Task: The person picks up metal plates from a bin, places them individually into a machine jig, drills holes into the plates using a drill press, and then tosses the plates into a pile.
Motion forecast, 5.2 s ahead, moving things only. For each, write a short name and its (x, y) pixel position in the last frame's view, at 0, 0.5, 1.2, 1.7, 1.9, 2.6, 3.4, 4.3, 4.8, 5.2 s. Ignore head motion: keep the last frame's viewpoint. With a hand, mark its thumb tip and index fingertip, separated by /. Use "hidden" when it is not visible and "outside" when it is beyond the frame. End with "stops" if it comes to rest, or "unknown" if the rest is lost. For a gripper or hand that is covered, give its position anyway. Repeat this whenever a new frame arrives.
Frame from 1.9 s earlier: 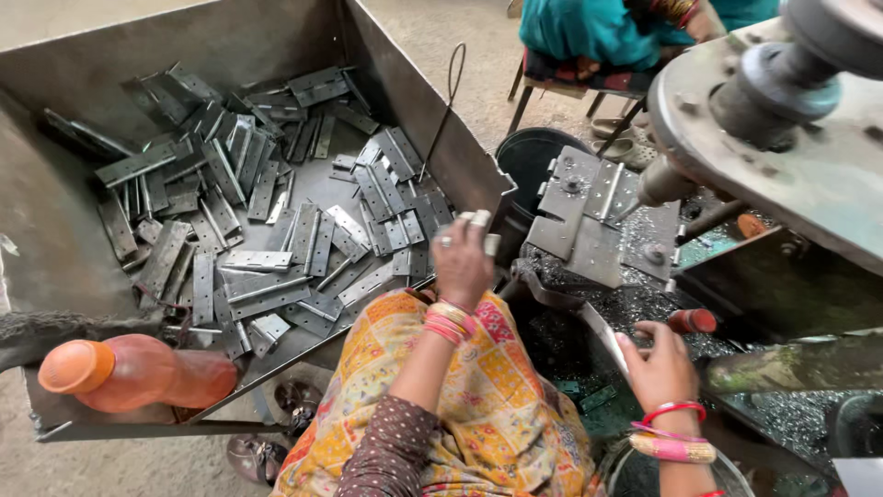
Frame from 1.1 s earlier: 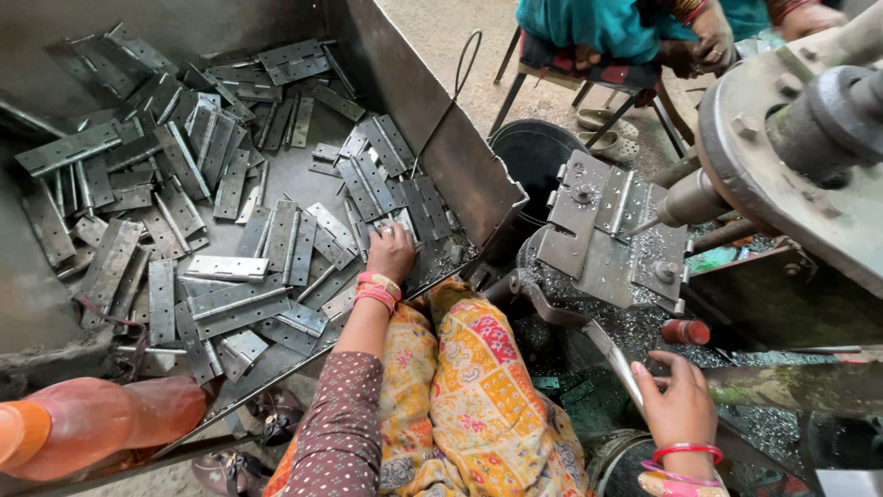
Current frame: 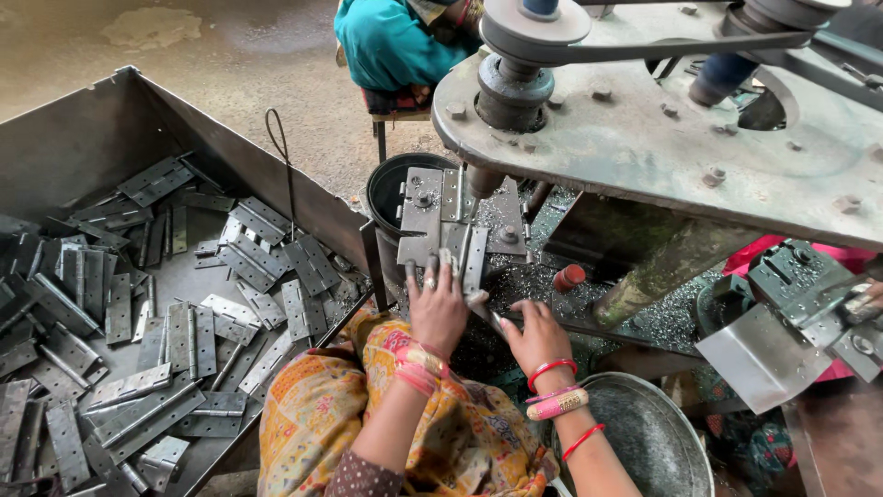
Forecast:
steel hinge plate: (464, 255) (460, 238) (458, 236) (456, 224) (454, 209) (454, 194) (472, 277) (463, 249) (455, 232) (453, 215)
left hand: (468, 292)/(450, 271) (457, 274)/(452, 257) (457, 270)/(452, 256) (455, 263)/(449, 251) (455, 250)/(450, 239) (450, 233)/(447, 225) (468, 302)/(466, 287) (471, 280)/(456, 263) (455, 270)/(450, 258) (457, 242)/(447, 227)
right hand: (503, 321)/(516, 308) (503, 322)/(516, 310) (494, 354)/(512, 333) (488, 368)/(512, 339) (489, 358)/(511, 330) (486, 377)/(506, 354) (517, 290)/(551, 269) (511, 292)/(537, 277) (487, 378)/(510, 355) (492, 361)/(512, 338)

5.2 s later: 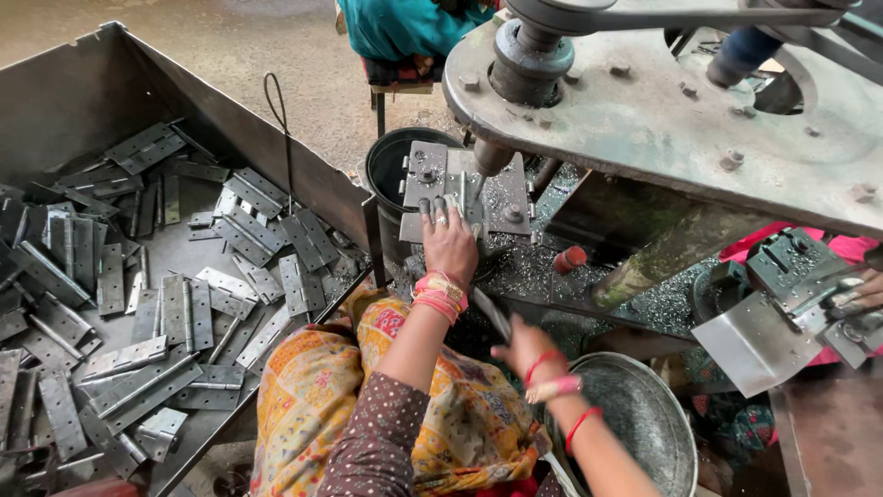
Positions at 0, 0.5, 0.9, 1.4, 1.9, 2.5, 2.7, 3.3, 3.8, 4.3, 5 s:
steel hinge plate: (462, 200) (464, 189) (466, 190) (465, 169) (467, 180) stops
steel hinge plate: (301, 286) (301, 286) (301, 286) (301, 286) (288, 271) (290, 272) (290, 270) (300, 266) (309, 235) (319, 244) (324, 239)
left hand: (465, 228)/(455, 212) (461, 233)/(458, 221) (461, 238)/(459, 226) (464, 226)/(463, 225) (322, 279)/(296, 265) (305, 279)/(291, 269) (314, 275)/(287, 259) (305, 275)/(296, 278) (310, 231)/(292, 254) (322, 237)/(314, 253) (345, 232)/(335, 233)
right hand: (494, 349)/(514, 327) (493, 342)/(516, 323) (491, 355)/(517, 337) (496, 355)/(520, 349) (505, 326)/(525, 318) (511, 325)/(528, 317) (510, 327)/(528, 319) (509, 326)/(527, 315) (506, 331)/(526, 320) stops

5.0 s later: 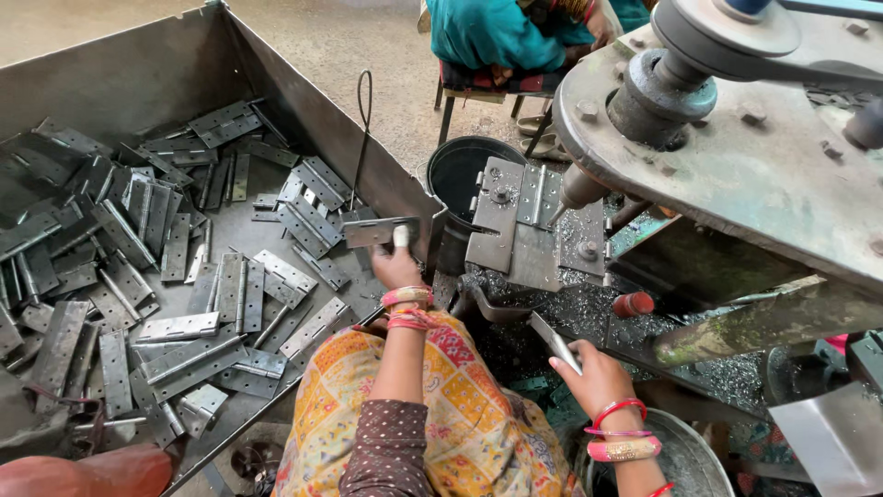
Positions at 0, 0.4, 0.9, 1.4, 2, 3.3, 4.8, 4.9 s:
drill press feed lever: (549, 335) (543, 333) (543, 333) (541, 333) (530, 339) (529, 337) (556, 337) (556, 336)
steel hinge plate: (538, 197) (538, 197) (538, 197) (534, 185) (537, 167) hidden hidden hidden
steel hinge plate: (381, 232) (441, 194) (511, 239) (535, 246) (535, 231) (532, 203) (512, 255) (509, 240)
left hand: (399, 226)/(388, 225) (437, 228)/(431, 222) (482, 242)/(475, 208) (523, 280)/(518, 264) (521, 270)/(515, 259) (520, 252)/(514, 241) (538, 244)/(543, 235) (527, 259)/(532, 235)
right hand: (552, 358)/(571, 347) (546, 356)/(565, 346) (543, 354)/(560, 345) (534, 359)/(560, 350) (531, 376)/(553, 370) (522, 382)/(548, 372) (591, 314)/(614, 302) (590, 315)/(608, 304)

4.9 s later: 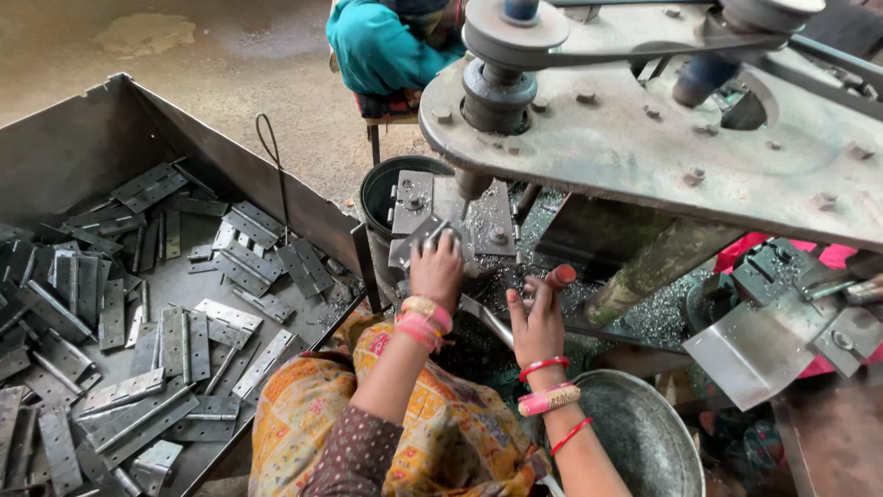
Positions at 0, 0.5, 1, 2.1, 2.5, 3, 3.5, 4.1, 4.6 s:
drill press feed lever: (488, 319) (490, 318) (483, 336) (481, 344) (481, 320) (496, 334) (493, 325) (490, 324) (485, 321)
steel hinge plate: (428, 242) (456, 240) (450, 239) (448, 213) (445, 201) stops
steel hinge plate: (304, 268) (304, 268) (304, 268) (304, 268) (304, 268) (304, 268) (311, 270) (338, 272) (338, 227)
left hand: (454, 257)/(454, 235) (461, 280)/(452, 265) (452, 272)/(446, 265) (451, 247)/(446, 241) (443, 240)/(442, 235) (403, 263)/(398, 250) (328, 287)/(302, 287) (365, 260)/(360, 270) (354, 266)/(334, 248)
right hand: (511, 293)/(529, 281) (499, 297)/(511, 297) (487, 376)/(509, 359) (485, 371)/(507, 363) (486, 356)/(507, 344) (501, 356)/(523, 350) (513, 336)/(525, 322) (510, 334)/(521, 322) (501, 334)/(513, 322)

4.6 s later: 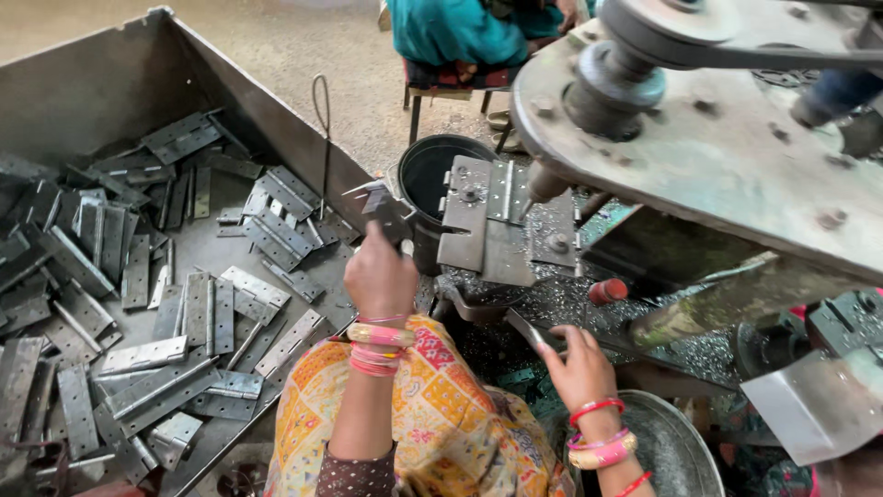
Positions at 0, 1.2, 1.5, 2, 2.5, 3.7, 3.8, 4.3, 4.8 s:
drill press feed lever: (526, 329) (524, 329) (521, 341) (521, 333) (519, 321) (518, 326) (517, 350) (537, 328) (534, 330)
steel hinge plate: (508, 192) (515, 180) (518, 177) (510, 165) hidden hidden hidden hidden hidden
steel hinge plate: (386, 210) (514, 239) (518, 238) (508, 224) (507, 216) (508, 192) (509, 191) (515, 247) (513, 247)
left hand: (396, 252)/(376, 230) (502, 266)/(496, 253) (503, 268)/(498, 258) (499, 252)/(488, 241) (498, 253)/(488, 243) (493, 227)/(488, 218) (494, 229)/(490, 218) (508, 284)/(499, 273) (519, 247)/(519, 240)
right hand: (543, 345)/(555, 333) (528, 353)/(543, 341) (520, 385)/(544, 368) (521, 365)/(546, 353) (518, 363)/(544, 346) (516, 359)/(541, 356) (513, 381)/(535, 375) (550, 308)/(578, 293) (551, 312)/(582, 295)

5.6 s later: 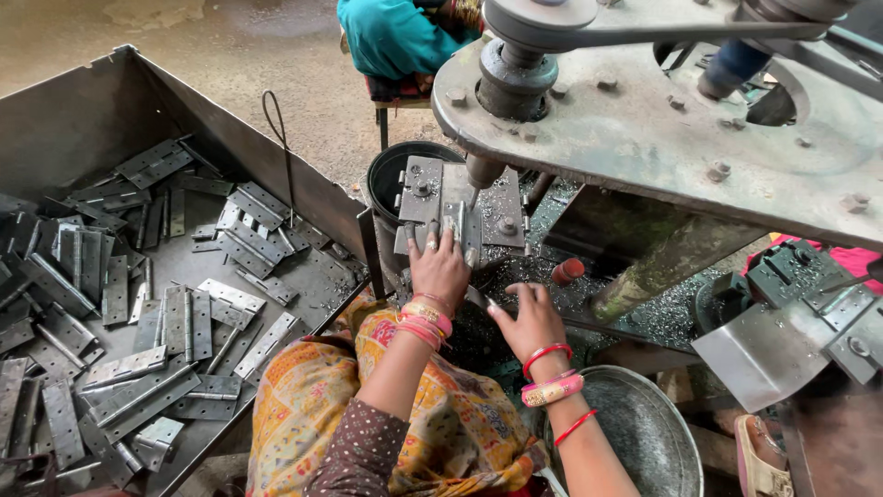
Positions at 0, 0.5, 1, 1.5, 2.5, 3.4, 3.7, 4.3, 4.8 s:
drill press feed lever: (484, 304) (488, 319) (485, 309) (484, 335) (483, 313) (497, 306) (505, 303) (504, 309) (489, 307)
steel hinge plate: (461, 231) (461, 235) (457, 209) (455, 217) (451, 187) stops
steel hinge plate: (186, 323) (186, 323) (186, 323) (186, 323) (186, 323) (186, 323) (194, 308) (226, 311) (224, 314)
left hand: (465, 255)/(454, 243) (456, 265)/(450, 249) (459, 246)/(446, 236) (453, 251)/(445, 238) (450, 226)/(445, 216) (237, 306)/(215, 298) (241, 325)/(207, 308) (254, 329)/(243, 310) (250, 346)/(242, 339)
right hand: (496, 314)/(515, 294) (487, 353)/(511, 333) (487, 351)/(511, 332) (484, 361)/(506, 358) (482, 346)/(508, 336) (514, 309)/(531, 296) (527, 310)/(544, 296) (524, 311)/(538, 299) (509, 310)/(521, 298)

